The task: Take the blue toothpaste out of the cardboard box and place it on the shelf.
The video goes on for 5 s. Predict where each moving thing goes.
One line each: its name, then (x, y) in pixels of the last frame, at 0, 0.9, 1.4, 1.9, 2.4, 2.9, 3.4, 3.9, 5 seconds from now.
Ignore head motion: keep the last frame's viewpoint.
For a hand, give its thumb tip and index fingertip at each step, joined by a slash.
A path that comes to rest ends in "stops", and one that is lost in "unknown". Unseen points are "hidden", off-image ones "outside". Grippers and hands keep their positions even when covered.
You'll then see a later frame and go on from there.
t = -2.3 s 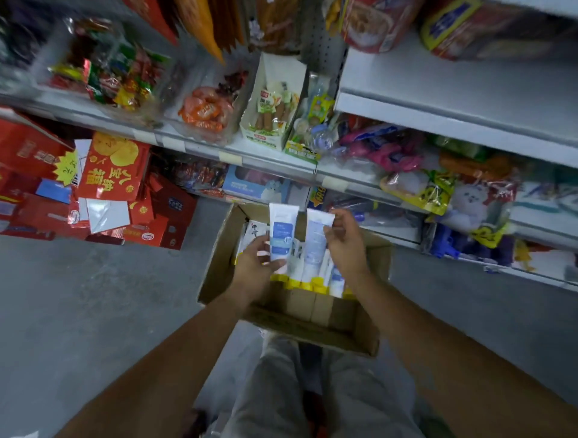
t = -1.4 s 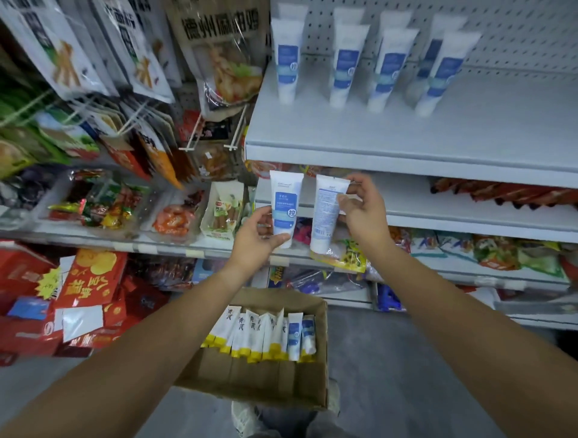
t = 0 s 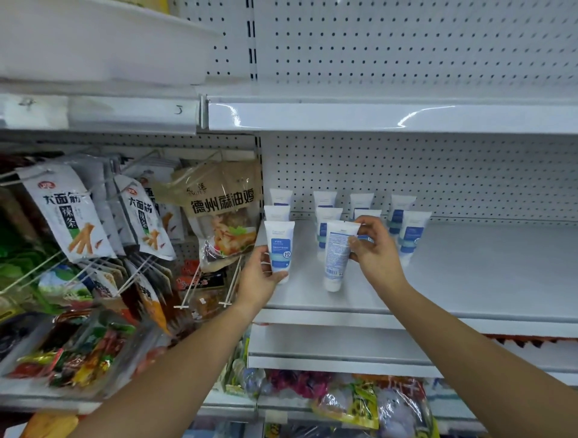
blue and white toothpaste tube: (338, 254) (335, 249) (334, 240) (337, 239) (339, 245) (333, 253) (329, 256) (326, 255) (333, 248)
left hand: (287, 272)/(275, 251) (281, 273)/(264, 248) (336, 285)/(317, 257) (354, 273)/(332, 249) (348, 278)/(339, 252) (342, 277)/(336, 259) (332, 275)/(327, 258) (332, 271)/(324, 255) (278, 409)/(281, 402)
right hand: (351, 239)/(354, 223) (349, 233)/(350, 218) (351, 227)/(353, 210) (355, 235)/(361, 218) (352, 241)/(349, 206) (347, 243)/(343, 219) (342, 247)/(339, 228) (339, 246)/(339, 228) (322, 407)/(320, 385)

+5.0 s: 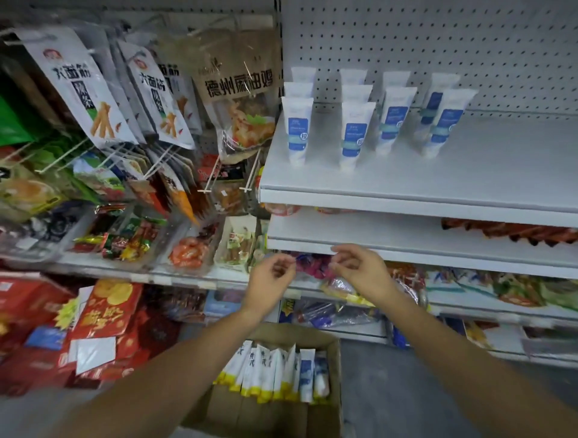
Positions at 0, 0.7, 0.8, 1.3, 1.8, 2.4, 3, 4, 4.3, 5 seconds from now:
blue and white toothpaste tube: (306, 374) (306, 374) (306, 374) (305, 365) (308, 366) (297, 369) (297, 343) (412, 225) (481, 186) (461, 147)
blue and white toothpaste tube: (321, 373) (321, 373) (321, 373) (319, 367) (321, 368) (314, 371) (327, 358) (454, 232) (512, 196) (497, 159)
left hand: (293, 270)/(296, 265) (300, 376)/(299, 371) (305, 379)/(303, 373) (304, 365)/(299, 354) (311, 365)/(301, 354) (298, 361)/(296, 354) (295, 336)/(295, 325) (412, 216)/(411, 195) (482, 174)/(474, 150) (454, 139)/(455, 103)
right hand: (333, 271)/(332, 255) (315, 377)/(317, 371) (317, 379)/(318, 379) (317, 381)/(323, 383) (316, 376)/(318, 380) (304, 382)/(317, 388) (325, 393)/(328, 370) (447, 273)/(462, 244) (513, 240)/(526, 211) (510, 196)/(520, 167)

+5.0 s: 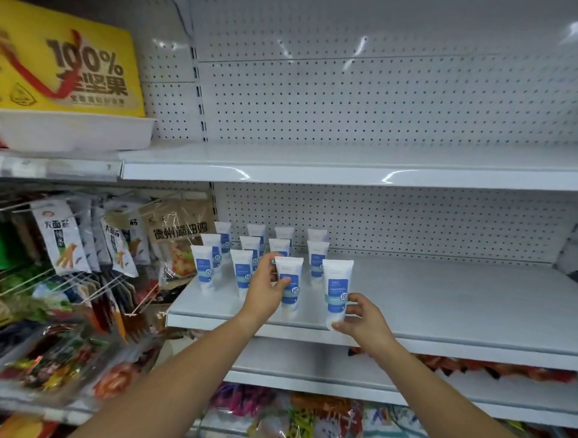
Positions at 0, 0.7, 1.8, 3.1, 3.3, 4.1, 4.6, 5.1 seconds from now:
blue and white toothpaste tube: (289, 285) (286, 273) (283, 273) (281, 278) stops
blue and white toothpaste tube: (337, 293) (322, 275) (319, 278) (319, 270) (317, 269) (316, 276) stops
left hand: (288, 279)/(282, 256) (284, 269)/(283, 247) (281, 270)/(277, 248) (319, 257)/(322, 242) (317, 257)/(320, 244) (317, 262)/(321, 251) (314, 262)/(322, 246) (324, 249)/(306, 245)
right hand: (330, 323)/(339, 300) (315, 304)/(323, 284) (314, 304)/(322, 286) (316, 296)/(322, 279) (316, 295)/(321, 279) (312, 301)/(319, 286) (324, 299)/(325, 284) (355, 259)/(362, 250)

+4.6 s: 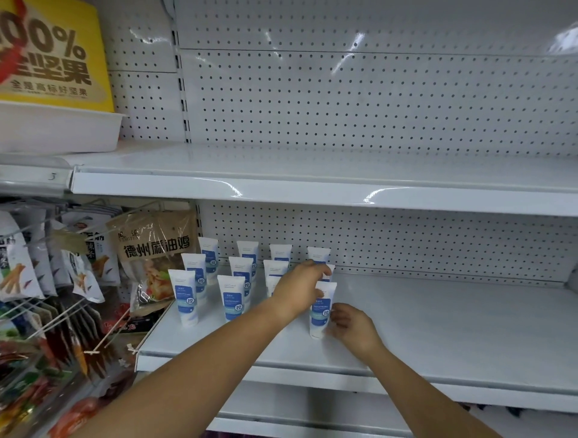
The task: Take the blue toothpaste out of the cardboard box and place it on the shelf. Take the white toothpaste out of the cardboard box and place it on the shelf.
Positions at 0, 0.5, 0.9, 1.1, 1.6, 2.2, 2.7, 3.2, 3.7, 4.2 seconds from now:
left hand: (319, 291)/(328, 271) (332, 277)/(309, 269) (321, 290)/(301, 284) (303, 331)/(274, 321) outside outside outside outside outside outside
right hand: (329, 334)/(329, 314) (370, 289)/(375, 277) (373, 301)/(376, 282) (354, 327)/(353, 307) outside outside outside outside outside outside

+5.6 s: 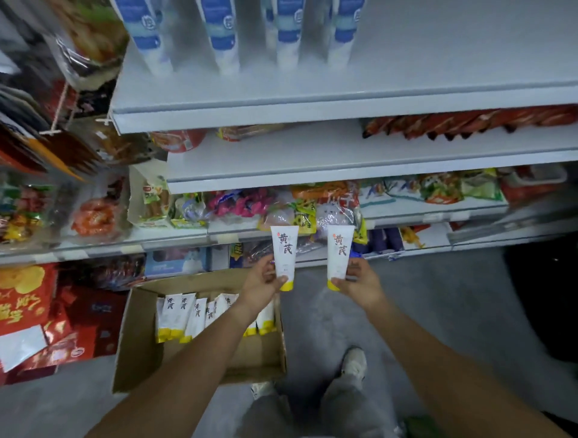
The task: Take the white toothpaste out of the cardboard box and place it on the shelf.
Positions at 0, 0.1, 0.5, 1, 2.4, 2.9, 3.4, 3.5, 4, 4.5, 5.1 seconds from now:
white toothpaste tube with yellow cap: (284, 256) (302, 256) (372, 229) (431, 164) outside (444, 4) (423, 18) (424, 16) (425, 7) (429, 4) outside
white toothpaste tube with yellow cap: (339, 256) (355, 256) (431, 227) (480, 168) outside outside outside outside stops
left hand: (285, 281)/(278, 258) (303, 281)/(295, 258) (382, 254)/(369, 231) (436, 194)/(430, 165) (457, 20)/outside (442, 38)/outside (421, 51)/(420, 13) (421, 49)/(418, 12) (425, 38)/(417, 2) (429, 36)/outside (444, 14)/outside
right hand: (332, 282)/(344, 265) (351, 282)/(362, 265) (431, 253)/(441, 236) (475, 200)/(488, 179) (516, 20)/outside (445, 6)/outside (381, 2)/outside (373, 4)/outside (371, 1)/outside outside outside

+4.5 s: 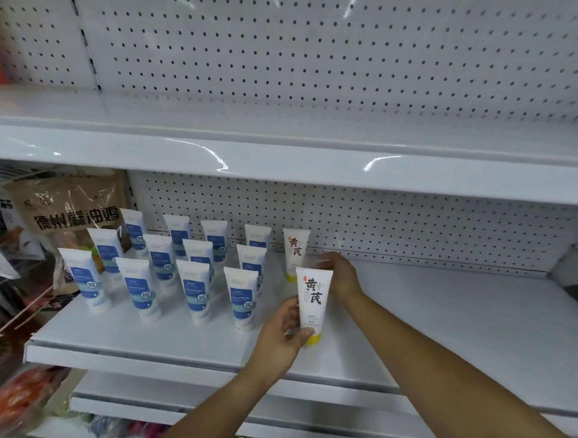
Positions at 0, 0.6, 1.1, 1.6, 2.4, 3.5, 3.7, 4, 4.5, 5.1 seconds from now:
white toothpaste tube with yellow cap: (312, 304) (347, 281) (340, 264) (338, 259) (336, 259) (335, 264) (335, 264) (335, 264) hidden hidden
left hand: (312, 331)/(305, 300) (341, 304)/(337, 282) (341, 287)/(333, 267) (336, 279)/(331, 263) (331, 280)/(323, 262) (300, 382)/(272, 355) (225, 433)/(200, 401) outside outside outside
right hand: (320, 271)/(317, 263) (354, 273)/(356, 257) (346, 258)/(344, 242) (343, 253)/(343, 238) (365, 268)/(368, 259) (347, 381)/(353, 345) (268, 428)/(278, 387) outside outside outside

